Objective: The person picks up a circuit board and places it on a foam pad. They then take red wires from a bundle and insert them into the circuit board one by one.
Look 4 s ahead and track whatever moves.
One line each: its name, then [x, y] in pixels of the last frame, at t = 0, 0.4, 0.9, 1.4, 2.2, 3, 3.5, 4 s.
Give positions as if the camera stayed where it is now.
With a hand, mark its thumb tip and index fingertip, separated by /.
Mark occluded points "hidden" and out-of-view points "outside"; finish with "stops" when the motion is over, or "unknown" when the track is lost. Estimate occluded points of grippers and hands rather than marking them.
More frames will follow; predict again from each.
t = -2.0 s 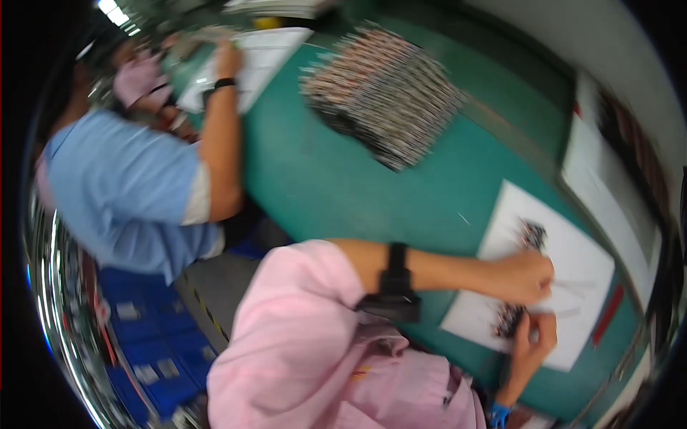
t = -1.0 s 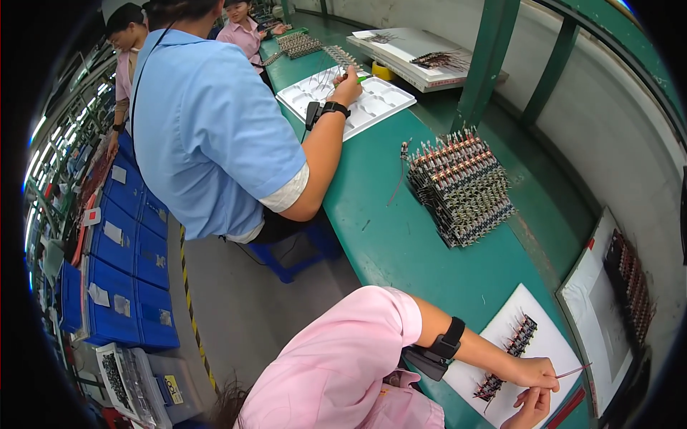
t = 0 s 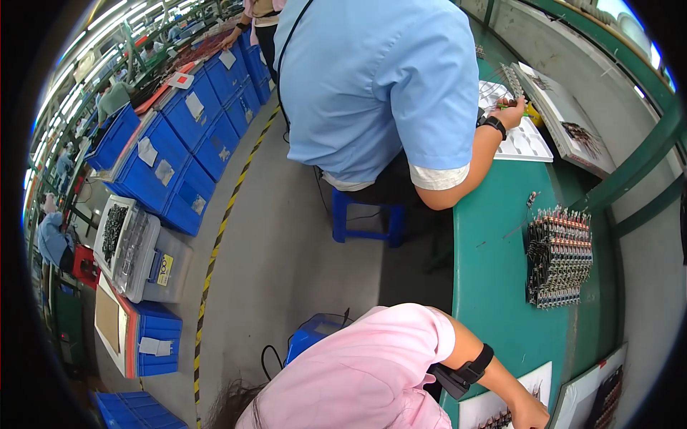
left hand: outside outside outside outside outside/[511, 427] [514, 424]/[509, 416] stops

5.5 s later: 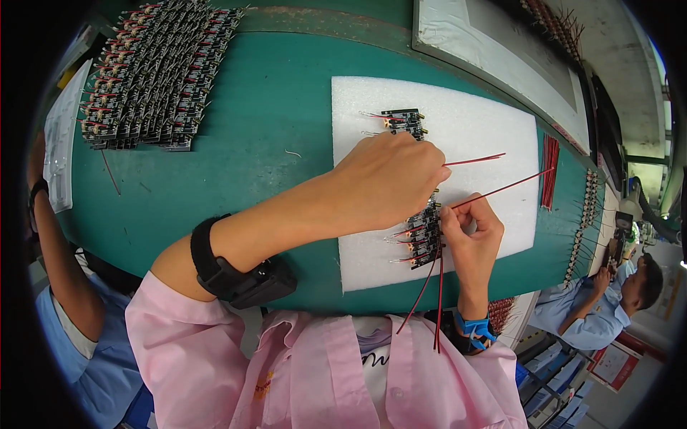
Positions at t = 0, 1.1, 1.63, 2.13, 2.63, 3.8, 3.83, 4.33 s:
thin red wire: [502, 189] [496, 177] [500, 182] [506, 196] [497, 213] [415, 245] [409, 248] [431, 204]
thin red wire: [470, 161] [474, 176] [474, 177] [477, 177] [478, 179] [477, 123] [476, 122] [498, 102]
thin red wire: [470, 162] [473, 177] [474, 178] [477, 178] [478, 179] [476, 122] [475, 122] [497, 101]
left hand: [445, 172]/[415, 180] [439, 188]/[419, 190] [444, 187]/[415, 195] [445, 189]/[412, 194] [446, 190]/[416, 195] [484, 137]/[477, 171] [482, 137]/[474, 172] [517, 113]/[511, 133]
right hand: [445, 213]/[453, 221] [441, 202]/[448, 213] [440, 202]/[446, 212] [443, 204]/[448, 214] [445, 210]/[451, 209] [450, 229]/[439, 210] [450, 230]/[437, 212] [468, 192]/[463, 179]

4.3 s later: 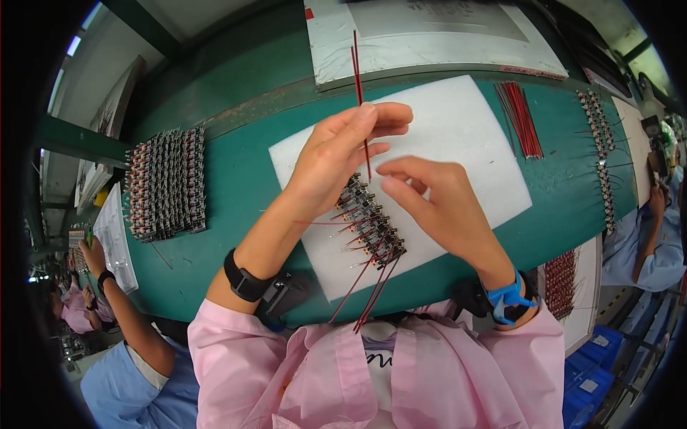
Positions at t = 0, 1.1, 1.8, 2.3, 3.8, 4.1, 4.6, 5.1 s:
thin red wire: [361, 102] [423, 115] [364, 148] [370, 167] [425, 137] [429, 141] [436, 149] [439, 147]
thin red wire: [360, 102] [374, 144] [360, 123] [347, 105] [371, 146] [366, 140] [371, 147] [377, 146]
left hand: [371, 102]/[405, 114] [377, 177]/[373, 183] [322, 104]/[326, 87] [317, 118]/[320, 104] [363, 179]/[355, 183] [360, 170]/[350, 177] [363, 172]/[353, 179] [363, 174]/[357, 177]
right hand: [391, 187]/[383, 177] [385, 168]/[387, 170] [392, 215]/[401, 215] [417, 230]/[427, 225] [391, 188]/[398, 191] [390, 187]/[399, 193] [398, 193]/[405, 201] [399, 194]/[409, 199]

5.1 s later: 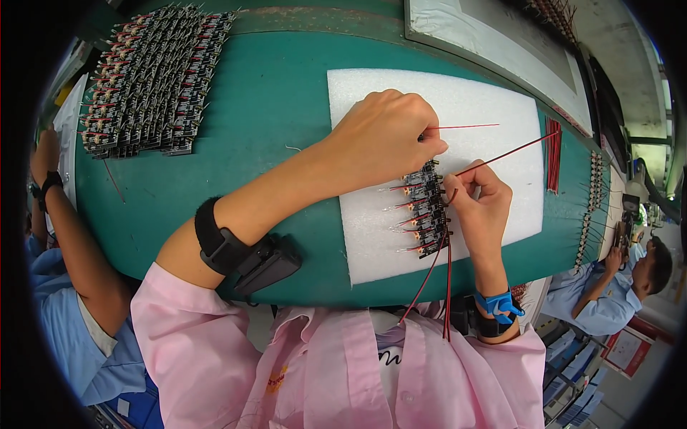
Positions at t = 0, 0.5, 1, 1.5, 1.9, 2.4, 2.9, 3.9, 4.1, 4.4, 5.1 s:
thin red wire: [507, 153] [507, 165] [509, 170] [509, 173] [507, 167] [508, 169] [509, 187] [508, 171] [507, 169] [508, 168] [554, 222]
thin red wire: [459, 127] [460, 127] [460, 127] [459, 127] [459, 128] [458, 128] [460, 129] [460, 130] [460, 131] [458, 130] [403, 83]
left hand: [434, 148]/[419, 147] [435, 146]/[419, 145] [432, 147]/[416, 146] [439, 144]/[419, 140] [437, 143]/[419, 140] [433, 148]/[416, 149] [433, 147]/[416, 148] [431, 147]/[414, 147] [433, 146]/[415, 148] [432, 146]/[414, 150] [393, 106]/[372, 104]
right hand: [448, 180]/[455, 188] [448, 184]/[453, 188] [448, 183]/[452, 189] [447, 182]/[451, 188] [447, 182]/[452, 188] [447, 180]/[452, 188] [445, 186]/[451, 190] [449, 180]/[455, 186] [447, 180]/[451, 183] [447, 175]/[449, 183] [505, 225]/[506, 226]

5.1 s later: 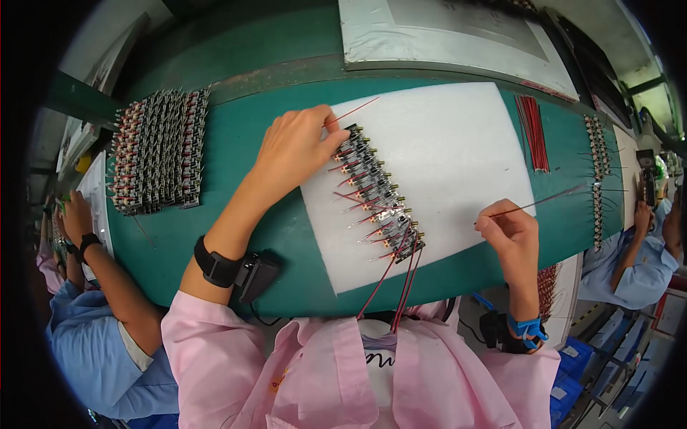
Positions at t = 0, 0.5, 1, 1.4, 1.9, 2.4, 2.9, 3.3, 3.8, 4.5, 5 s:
thin red wire: [531, 204] [473, 138] [426, 124] [428, 127] [425, 126] [422, 150] [399, 237] [409, 242] stops
thin red wire: [349, 113] [301, 143] [295, 139] [298, 143] [299, 145] [304, 152] [283, 131] [409, 73] [450, 97] [440, 100] [437, 104]
left hand: [344, 135]/[328, 137] [309, 166]/[291, 168] [294, 161]/[293, 172] [298, 162]/[297, 171] [299, 163]/[298, 174] [309, 166]/[308, 174] [295, 152]/[297, 159] [410, 103]/[429, 117] [404, 151]/[400, 160] [390, 161]/[391, 160] [388, 166]/[384, 168]
right hand: [481, 218]/[483, 219] [429, 191]/[432, 188] [404, 182]/[409, 179] [405, 182]/[408, 177] [403, 181]/[409, 179] [406, 184]/[409, 182] [413, 196]/[404, 188] [412, 163]/[408, 162] [418, 127]/[411, 136] [401, 146]/[404, 155] [400, 154]/[399, 161]

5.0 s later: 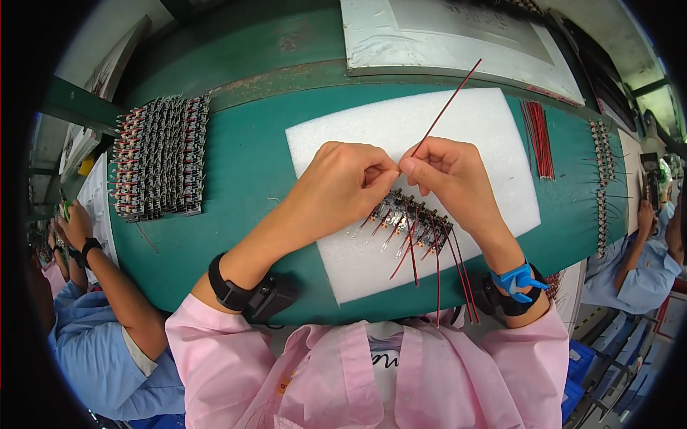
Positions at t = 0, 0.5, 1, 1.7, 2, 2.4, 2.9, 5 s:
thin red wire: [442, 112] [436, 107] [437, 108] [385, 132] [464, 114] [452, 118] [446, 119] [436, 129]
left hand: [393, 176]/[389, 178] [393, 171]/[390, 181] [397, 169]/[397, 178] [337, 98]/[348, 77] [395, 169]/[397, 177] [401, 167]/[398, 177] [403, 175]/[398, 179] [336, 244]/[357, 217]
right hand: [405, 164]/[404, 170] [404, 164]/[406, 171] [407, 160]/[410, 170] [407, 206]/[420, 211] [409, 150]/[409, 151] [419, 146]/[418, 152] [414, 153]/[414, 159] [405, 183]/[412, 184]

